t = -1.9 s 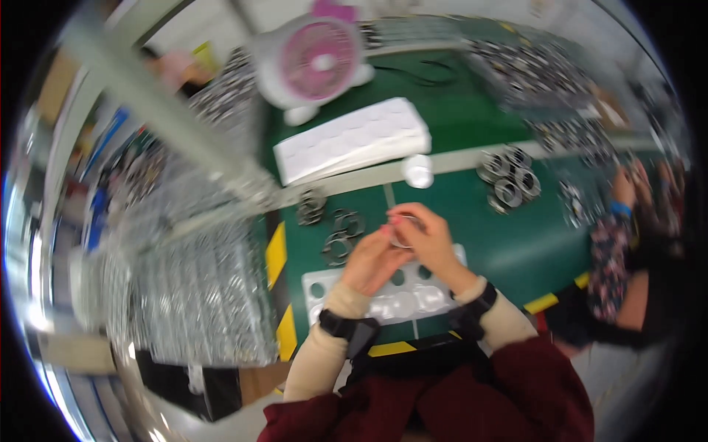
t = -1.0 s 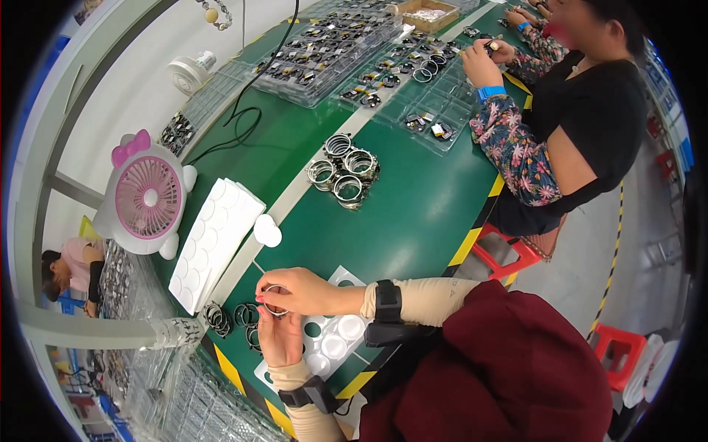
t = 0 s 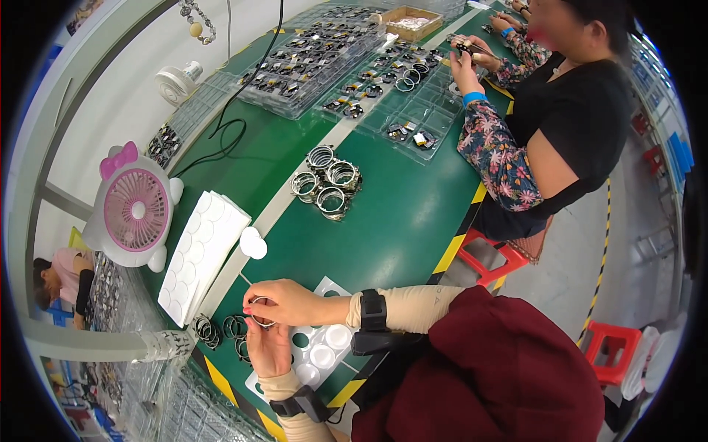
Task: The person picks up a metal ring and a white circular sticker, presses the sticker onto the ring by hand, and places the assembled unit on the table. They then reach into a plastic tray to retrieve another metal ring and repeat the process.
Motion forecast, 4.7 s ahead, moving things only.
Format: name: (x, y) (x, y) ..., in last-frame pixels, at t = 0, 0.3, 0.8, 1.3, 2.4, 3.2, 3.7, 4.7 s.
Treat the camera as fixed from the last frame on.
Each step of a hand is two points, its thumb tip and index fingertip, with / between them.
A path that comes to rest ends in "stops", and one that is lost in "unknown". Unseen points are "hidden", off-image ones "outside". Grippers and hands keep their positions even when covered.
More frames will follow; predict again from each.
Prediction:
silver metal watch ring: (263, 311) (264, 312) (262, 309) (261, 308) (259, 306) (296, 260) stops
right hand: (253, 310)/(253, 306) (252, 312)/(253, 306) (253, 301)/(251, 299) (260, 300)/(244, 281) (257, 306)/(247, 290) (321, 288)/(303, 260) (354, 357)/(312, 349) (334, 334)/(331, 331)

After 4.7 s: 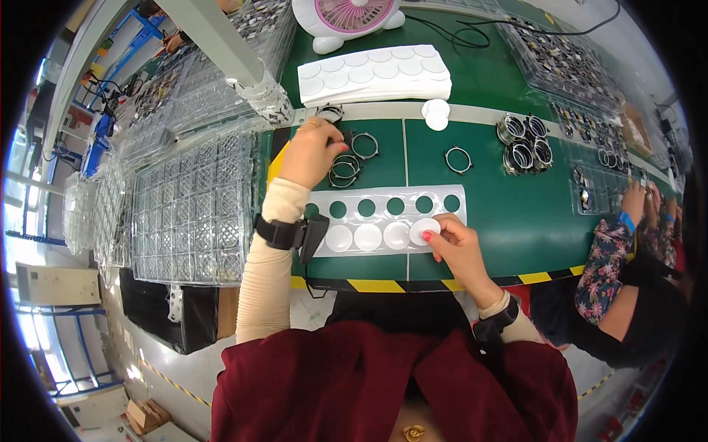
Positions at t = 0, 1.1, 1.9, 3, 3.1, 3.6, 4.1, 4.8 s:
silver metal watch ring: (330, 124) (400, 169) (402, 170) (384, 172) (385, 168) (381, 165) (383, 164) (389, 157)
white circular sticker: (425, 232) (403, 163) (404, 169) (389, 172) (390, 167) (386, 163) (389, 164) (389, 157)
left hand: (335, 144)/(337, 136) (383, 144)/(405, 156) (385, 146)/(405, 159) (368, 148)/(388, 152) (365, 145)/(386, 149) (361, 140)/(383, 145) (366, 143)/(383, 146) (367, 137)/(397, 145)
right hand: (425, 236)/(424, 232) (403, 160)/(412, 151) (403, 168)/(412, 158) (381, 173)/(382, 154) (381, 169)/(383, 150) (382, 163)/(382, 150) (382, 167)/(384, 151) (416, 169)/(430, 132)

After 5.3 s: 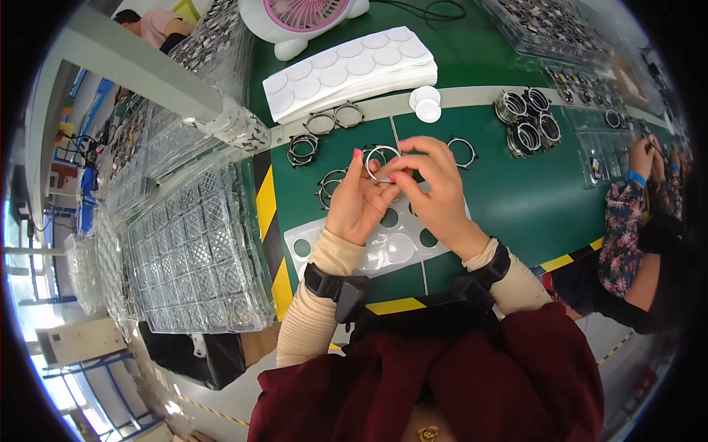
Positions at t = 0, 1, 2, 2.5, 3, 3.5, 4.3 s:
silver metal watch ring: (383, 164) (410, 167) (406, 179) (403, 184) (411, 174) (400, 188) (453, 156)
left hand: (352, 151)/(376, 162) (385, 164)/(410, 157) (381, 166)/(410, 165) (378, 165)/(408, 161) (378, 164)/(409, 161) (379, 166)/(408, 170) (389, 165)/(413, 162)
right hand: (401, 173)/(404, 159) (403, 161)/(399, 145) (403, 170)/(392, 159) (408, 169)/(396, 157) (413, 164)/(405, 151) (397, 180)/(388, 167) (447, 182)/(448, 137)

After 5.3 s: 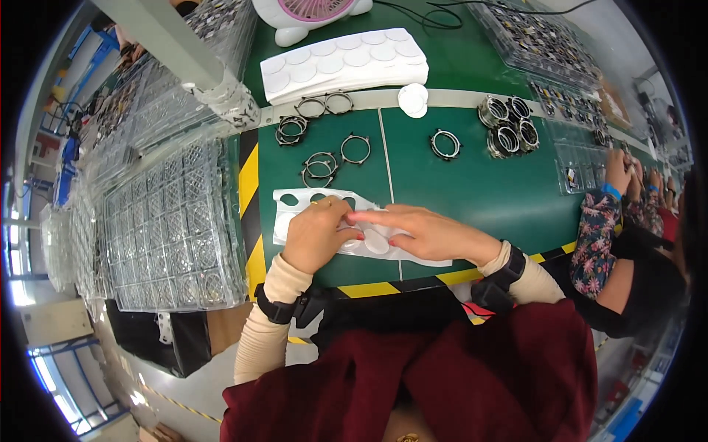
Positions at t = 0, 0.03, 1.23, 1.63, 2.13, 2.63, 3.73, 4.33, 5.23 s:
silver metal watch ring: (355, 149) (355, 149) (355, 149) (355, 149) (365, 156) (369, 147) (374, 160) (380, 162) (371, 158)
white circular sticker: (376, 244) (374, 247) (396, 240) (406, 213) (405, 126) (390, 141) (376, 158) (378, 161) (371, 157)
left hand: (359, 233)/(346, 220) (358, 233)/(346, 220) (348, 162)/(347, 155) (343, 143)/(341, 137) (360, 147)/(363, 145) (350, 130)/(382, 134) (357, 137)/(379, 144) stops
right hand: (393, 249)/(356, 212) (391, 250)/(354, 212) (391, 250)/(389, 244) (405, 212)/(403, 203) (408, 123)/(400, 120) (393, 140)/(387, 136) (376, 155)/(382, 143) (369, 157)/(370, 148) (378, 164)/(374, 139)

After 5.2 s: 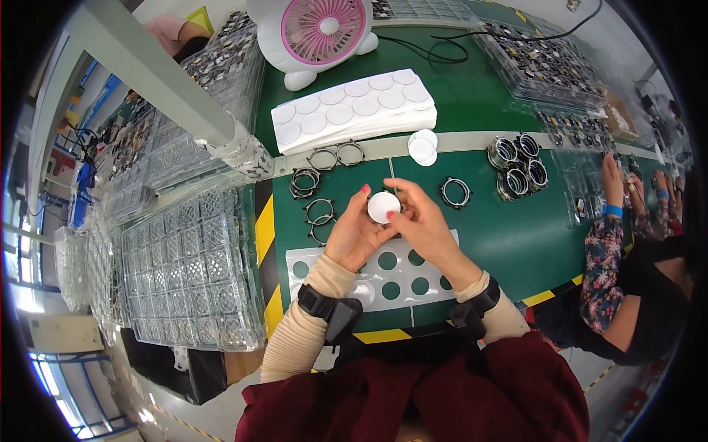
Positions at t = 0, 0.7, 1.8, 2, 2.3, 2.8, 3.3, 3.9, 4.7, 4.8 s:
silver metal watch ring: (384, 208) (379, 192) (456, 191) stops
white circular sticker: (384, 207) (420, 140) (422, 146) stops
white circular sticker: (363, 294) (363, 294) (363, 294) (363, 294) (363, 294) (363, 294) (363, 294) (363, 294) (402, 279) (402, 281)
left hand: (370, 189)/(390, 193) (358, 189)/(367, 197) (387, 228)/(401, 205) (438, 277)/(436, 237) (440, 280)/(434, 250) (433, 287)/(427, 283) (292, 275)/(298, 275) (140, 326)/(133, 326) (390, 295)/(368, 256) (390, 294)/(368, 254)
right hand: (392, 214)/(387, 189) (424, 152)/(430, 139) (532, 205)/(479, 165) (549, 224)/(485, 163) (555, 253)/(487, 183) (555, 283)/(473, 212) (534, 220)/(493, 183) (511, 211)/(462, 183) (408, 279)/(383, 240) (403, 283)/(375, 250)

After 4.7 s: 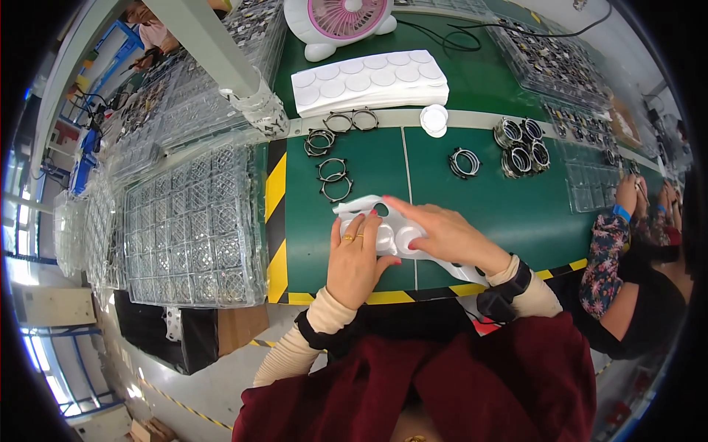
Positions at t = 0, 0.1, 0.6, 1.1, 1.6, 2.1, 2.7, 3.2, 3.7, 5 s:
silver metal watch ring: (332, 170) (332, 170) (332, 170) (335, 149) (399, 161) (399, 170) (404, 176) (405, 178) (400, 171) (420, 180)
white circular sticker: (410, 240) (410, 241) (441, 242) (402, 205) (420, 147) (400, 164) (404, 173) (405, 176) (399, 170) (430, 117)
sticker backing sheet with holes: (396, 233) (397, 231) (405, 226) (400, 212) stops
left hand: (396, 259)/(378, 216) (396, 258)/(378, 214) (366, 213)/(360, 191) (327, 146)/(327, 136) (390, 148)/(407, 152) (380, 148)/(403, 159) (385, 151)/(405, 161) (386, 155)/(405, 161) (381, 152)/(399, 160) (398, 168)/(416, 176)
right hand: (415, 242)/(393, 202) (411, 246)/(386, 210) (436, 247)/(435, 234) (400, 203)/(401, 197) (422, 146)/(418, 146) (401, 166)/(411, 153) (398, 166)/(403, 156) (398, 166)/(398, 160) (395, 182)/(392, 159) (418, 193)/(424, 160)

